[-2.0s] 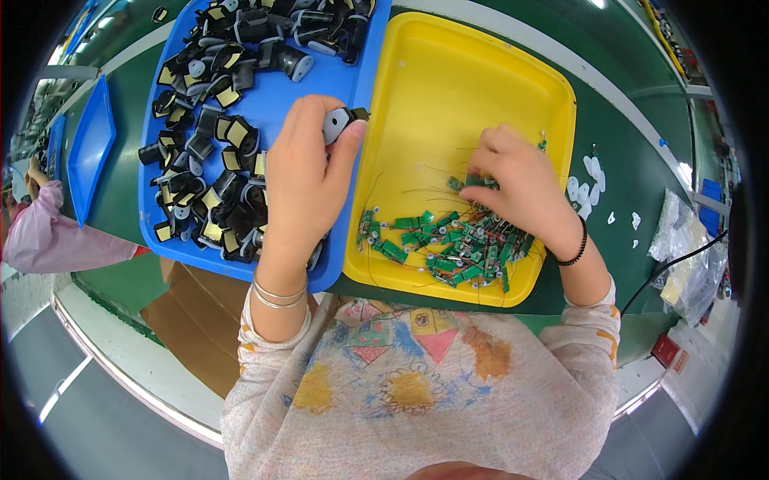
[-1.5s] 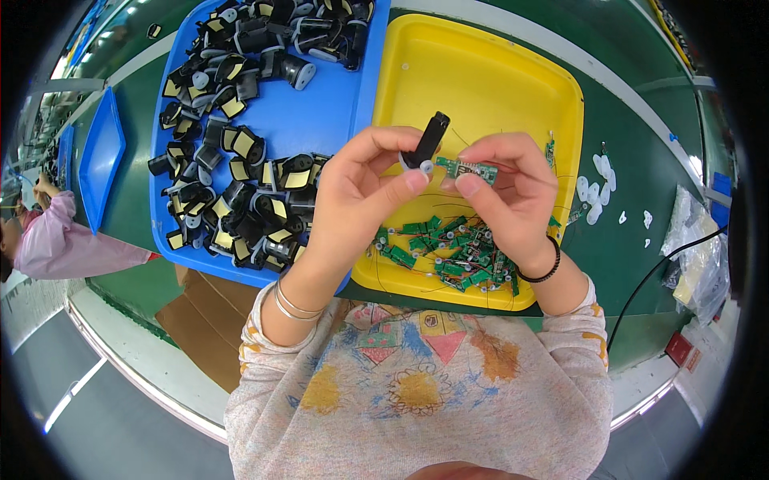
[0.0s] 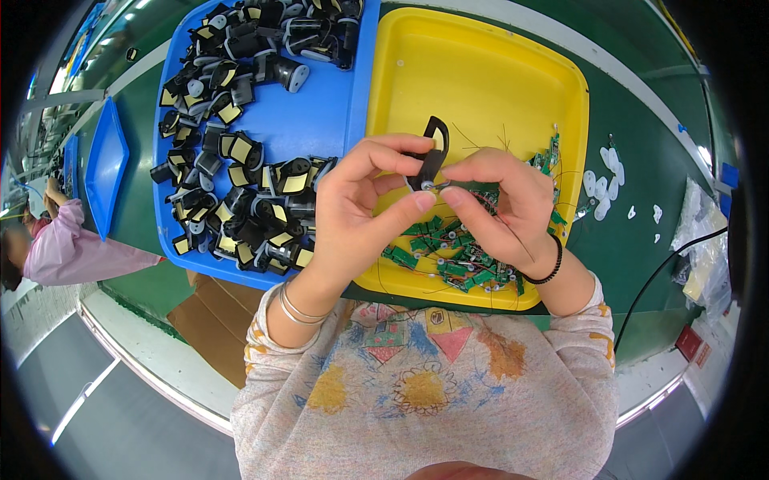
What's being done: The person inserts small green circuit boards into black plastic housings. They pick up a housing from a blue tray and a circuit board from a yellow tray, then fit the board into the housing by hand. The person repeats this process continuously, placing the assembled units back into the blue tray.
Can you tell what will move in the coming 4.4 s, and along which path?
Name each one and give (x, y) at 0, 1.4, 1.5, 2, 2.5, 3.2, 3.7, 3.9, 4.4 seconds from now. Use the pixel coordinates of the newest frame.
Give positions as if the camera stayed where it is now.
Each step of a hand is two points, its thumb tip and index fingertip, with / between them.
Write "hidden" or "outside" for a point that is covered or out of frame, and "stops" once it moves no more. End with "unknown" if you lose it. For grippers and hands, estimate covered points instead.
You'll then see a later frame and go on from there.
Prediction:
black plastic housing with grey cap: (430, 154) (418, 185) (418, 187) (415, 175) (409, 186) (401, 171) (406, 164) (414, 170) (397, 170)
green circuit board with wires: (463, 188) (462, 206) (462, 201) (462, 196) (461, 188) (445, 193) (438, 186) (444, 188) (436, 172)
left hand: (429, 199)/(418, 166) (434, 220)/(401, 206) (433, 222)/(401, 209) (430, 201)/(418, 154) (417, 202)/(406, 155) (408, 187)/(393, 155) (418, 181)/(390, 147) (425, 185)/(398, 151) (400, 169)/(386, 126)
right hand: (447, 196)/(451, 174) (452, 211)/(442, 196) (464, 212)/(453, 192) (441, 206)/(444, 191) (508, 114)/(460, 133) (451, 191)/(435, 184) (423, 211)/(450, 148) (427, 199)/(449, 154) (442, 187)/(439, 169)

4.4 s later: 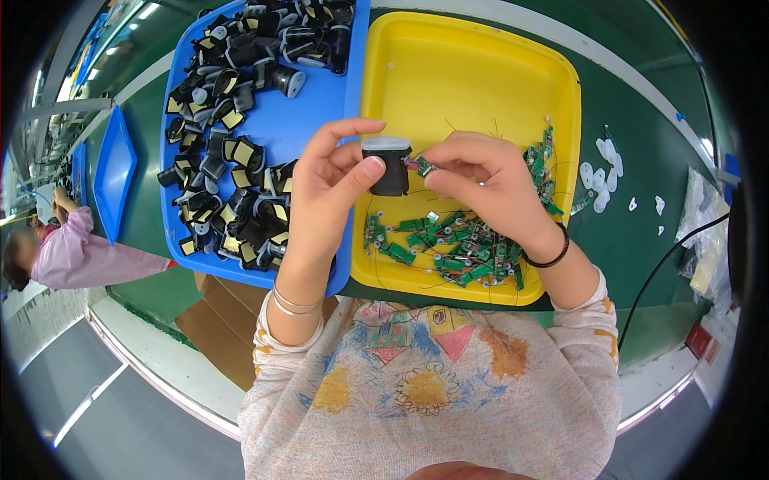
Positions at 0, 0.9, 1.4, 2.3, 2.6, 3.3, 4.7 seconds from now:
black plastic housing with grey cap: (387, 166) (412, 168) (418, 160) (397, 181) (398, 185) outside hidden
green circuit board with wires: (424, 167) (432, 173) (424, 175) (413, 203) hidden hidden hidden
black plastic housing with grey cap: (248, 154) (248, 154) (248, 154) (248, 154) (248, 154) (244, 144) (424, 153)
left hand: (388, 165)/(375, 125) (412, 184)/(402, 138) (417, 192)/(414, 137) (435, 205)/(426, 132) (435, 211)/(423, 136) (270, 143)/(253, 138) (415, 184)/(423, 144)
right hand: (431, 180)/(428, 163) (436, 186)/(440, 173) (429, 195)/(436, 189) (423, 216)/(429, 206) (422, 209)/(423, 196) outside (467, 183)/(471, 151)

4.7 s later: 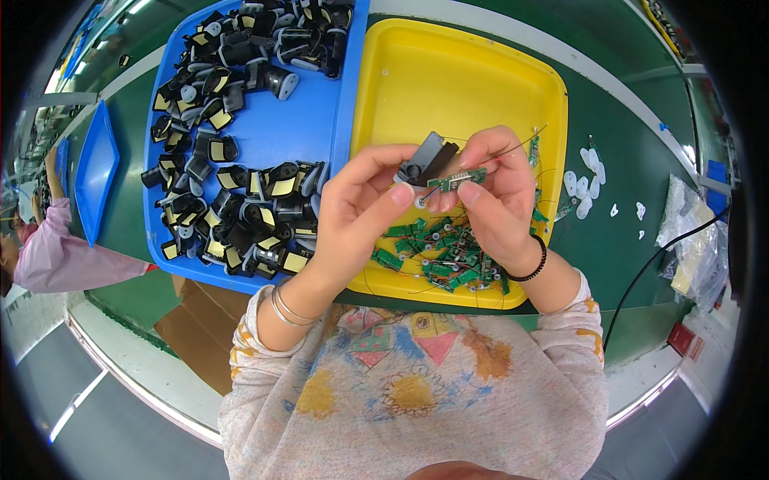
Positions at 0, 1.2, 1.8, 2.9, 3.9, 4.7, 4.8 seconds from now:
black plastic housing with grey cap: (425, 161) (419, 161) (416, 173) (382, 182) (390, 174) (408, 168) (409, 168)
green circuit board with wires: (457, 180) (456, 213) (450, 216) (428, 194) (422, 185) (425, 171) (425, 171)
left hand: (412, 191)/(419, 152) (416, 206)/(407, 176) (399, 207)/(399, 184) (408, 202)/(397, 156) (388, 178)/(379, 134) (425, 196)/(397, 142) (425, 195)/(395, 140)
right hand: (462, 191)/(466, 160) (453, 215)/(464, 213) (433, 229)/(446, 196) (419, 212)/(420, 188) (432, 187)/(432, 181) (435, 182)/(435, 168) (435, 181)/(434, 168)

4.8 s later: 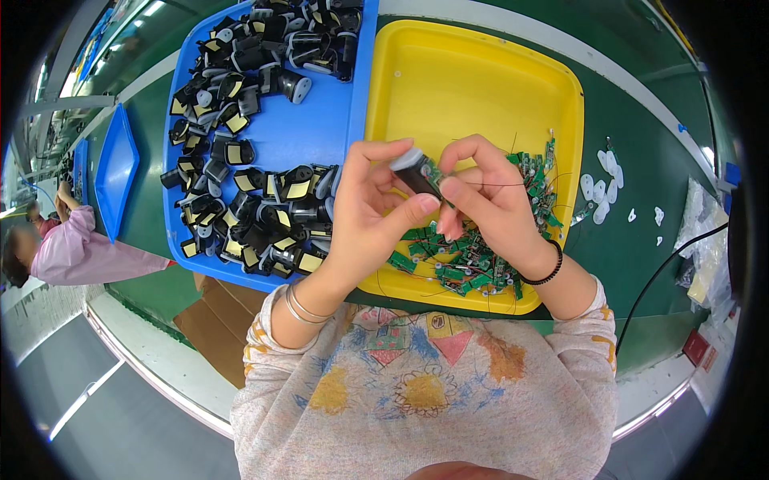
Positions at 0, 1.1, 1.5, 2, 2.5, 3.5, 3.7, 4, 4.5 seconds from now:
black plastic housing with grey cap: (417, 173) (404, 180) (457, 6) outside hidden hidden hidden hidden hidden
green circuit board with wires: (435, 175) (425, 197) (473, 17) hidden hidden hidden hidden hidden hidden
black plastic housing with grey cap: (293, 86) (293, 86) (293, 86) (301, 107) (299, 107) (433, 160) (429, 151) stops
green circuit board with wires: hidden hidden hidden hidden hidden (456, 187) (466, 182) (471, 182) (480, 188)
left hand: (434, 199)/(405, 145) (429, 210)/(428, 149) (337, 132)/(302, 92) (316, 108)/(300, 94) (325, 113)/(294, 83) (431, 194)/(427, 159) (428, 192)/(420, 155) (430, 198)/(418, 164) (433, 196)/(426, 165)
right hand: (444, 186)/(444, 172) (438, 210)/(437, 203) (481, 35)/(481, 28) (488, 2)/outside (418, 241)/(407, 227) (463, 175)/(447, 161) (448, 185)/(450, 162) (444, 185)/(453, 169) (447, 188)/(460, 171)

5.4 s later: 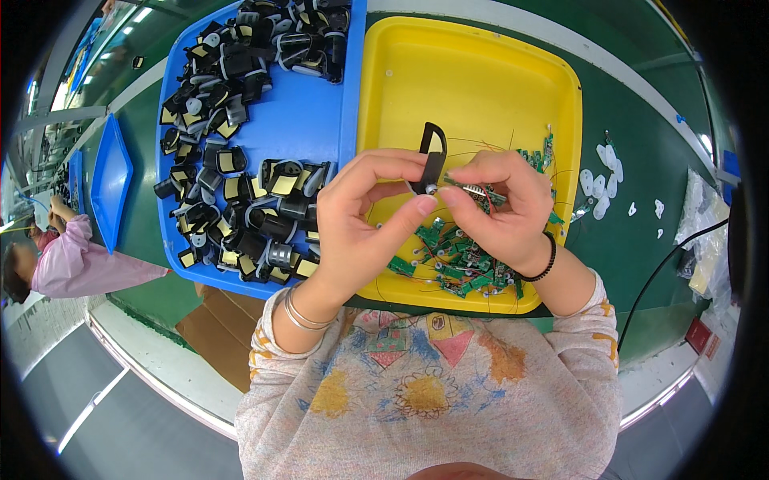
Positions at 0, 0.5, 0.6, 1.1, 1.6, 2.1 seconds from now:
black plastic housing with grey cap: (430, 158) (430, 166) (429, 165) (426, 166) (419, 171) (391, 174)
green circuit board with wires: (476, 192) (471, 208) (471, 201) (467, 193) (453, 183) (456, 187)
left hand: (428, 202)/(421, 172) (421, 208)/(418, 182) (420, 204)/(417, 179) (416, 203)/(413, 178) (434, 210)/(408, 186) (415, 199)/(389, 195)
right hand: (444, 193)/(459, 177) (438, 205)/(452, 192) (438, 202)/(452, 187) (434, 199)/(447, 183) (437, 195)/(438, 182) (436, 192)/(433, 179)

